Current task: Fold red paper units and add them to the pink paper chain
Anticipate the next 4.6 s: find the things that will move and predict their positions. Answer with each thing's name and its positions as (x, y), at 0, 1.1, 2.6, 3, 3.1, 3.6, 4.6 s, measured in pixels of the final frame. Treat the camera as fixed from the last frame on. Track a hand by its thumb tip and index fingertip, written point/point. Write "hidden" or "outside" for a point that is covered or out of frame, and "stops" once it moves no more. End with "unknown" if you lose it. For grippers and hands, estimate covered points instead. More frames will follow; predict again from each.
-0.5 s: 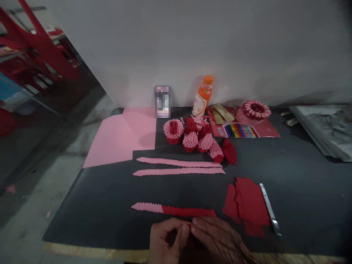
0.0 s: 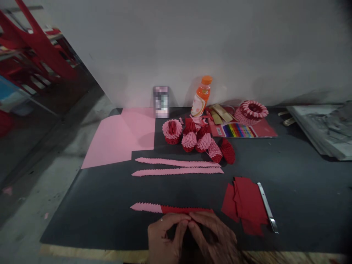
small folded red paper unit: (188, 219) (186, 213) (189, 224) (190, 225) (190, 227) (190, 227) (196, 234)
left hand: (187, 215)/(191, 220) (186, 212)/(190, 219) (190, 223)/(183, 223) (191, 231)/(187, 222) (192, 231)/(188, 221) (190, 228)/(185, 219) (191, 232)/(196, 236)
right hand: (189, 220)/(186, 217) (189, 214)/(188, 218) (198, 232)/(188, 230) (197, 228)/(192, 231) (198, 229)/(191, 232) (188, 227)/(188, 229) (196, 235)/(192, 235)

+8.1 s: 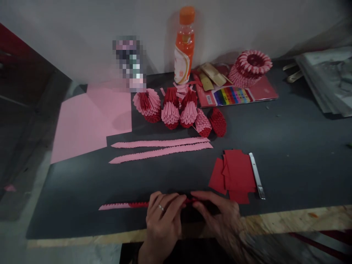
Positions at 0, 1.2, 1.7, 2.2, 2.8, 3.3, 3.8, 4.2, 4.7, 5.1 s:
pink and red paper chain: (144, 205) hidden hidden (146, 194) (147, 187) (145, 190) stops
red paper rectangle: (240, 170) (240, 170) (240, 170) (240, 170) (234, 167) (176, 214) (178, 209) (177, 208) (179, 204) (180, 202)

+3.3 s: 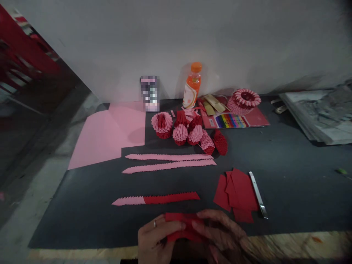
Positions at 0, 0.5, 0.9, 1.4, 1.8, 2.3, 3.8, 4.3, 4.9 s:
red paper rectangle: (184, 226) (186, 221) (185, 220) (187, 217) (188, 215) (187, 215) (189, 218) (186, 218) (185, 216)
left hand: (178, 230)/(186, 227) (181, 226)/(183, 228) (180, 226)/(184, 231) (180, 214)/(174, 203) (181, 212)/(181, 213) (179, 210)/(180, 221) unknown

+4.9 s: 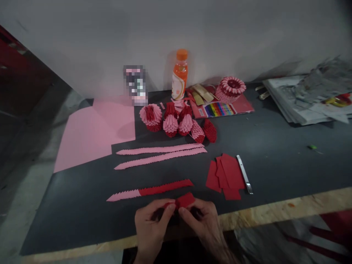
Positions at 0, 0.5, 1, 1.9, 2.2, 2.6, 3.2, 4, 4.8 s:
red paper rectangle: (180, 202) (176, 202) (171, 203) (176, 200) (178, 201) (178, 201) (177, 204) (174, 199) (176, 203)
left hand: (173, 202)/(175, 204) (171, 200)/(172, 203) (169, 205)/(164, 197) (174, 198)/(170, 213) (178, 202)/(172, 214) unknown
right hand: (177, 206)/(181, 219) (173, 207)/(179, 220) (169, 206)/(169, 214) (173, 207)/(175, 212) (179, 201)/(179, 202) (175, 204)/(178, 194) (172, 206)/(181, 186) (178, 202)/(181, 185) (173, 203)/(172, 199)

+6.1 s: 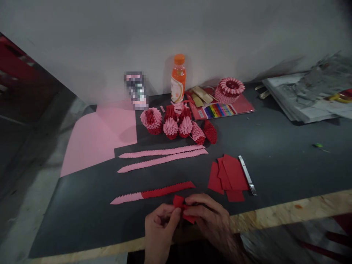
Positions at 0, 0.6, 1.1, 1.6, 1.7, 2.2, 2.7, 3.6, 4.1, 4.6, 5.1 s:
red paper rectangle: (183, 208) (181, 200) (179, 201) (178, 215) (177, 215) (177, 223) (185, 225) (172, 200) (172, 197) (172, 206) (175, 209)
left hand: (183, 205)/(180, 216) (182, 202)/(182, 211) (177, 200)/(181, 209) (173, 211)/(178, 219) (173, 212)/(178, 218) (168, 216)/(176, 217) (177, 219)/(182, 207) (152, 199)/(156, 199) (162, 200)/(170, 192) unknown
right hand: (191, 207)/(179, 214) (181, 200)/(183, 195) (179, 202)/(183, 191) (178, 210)/(177, 212) (179, 210)/(177, 213) (181, 210)/(176, 217) (181, 211)/(178, 220) (186, 202)/(181, 194) (184, 200)/(170, 190) (187, 215)/(175, 206) (186, 204)/(178, 207)

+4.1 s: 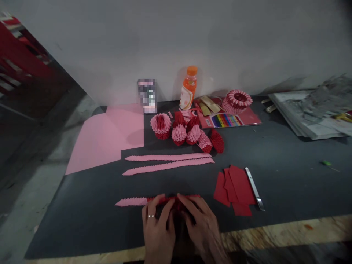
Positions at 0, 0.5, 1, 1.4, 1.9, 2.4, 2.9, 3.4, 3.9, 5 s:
red paper rectangle: (175, 205) (179, 215) (181, 218) (181, 219) (178, 216) (177, 216) (176, 215) (181, 217) (176, 218) (180, 218)
right hand: (188, 209)/(175, 197) (193, 225)/(183, 215) (194, 214)/(184, 217) (186, 215)/(182, 219) (184, 214)/(181, 217) unknown

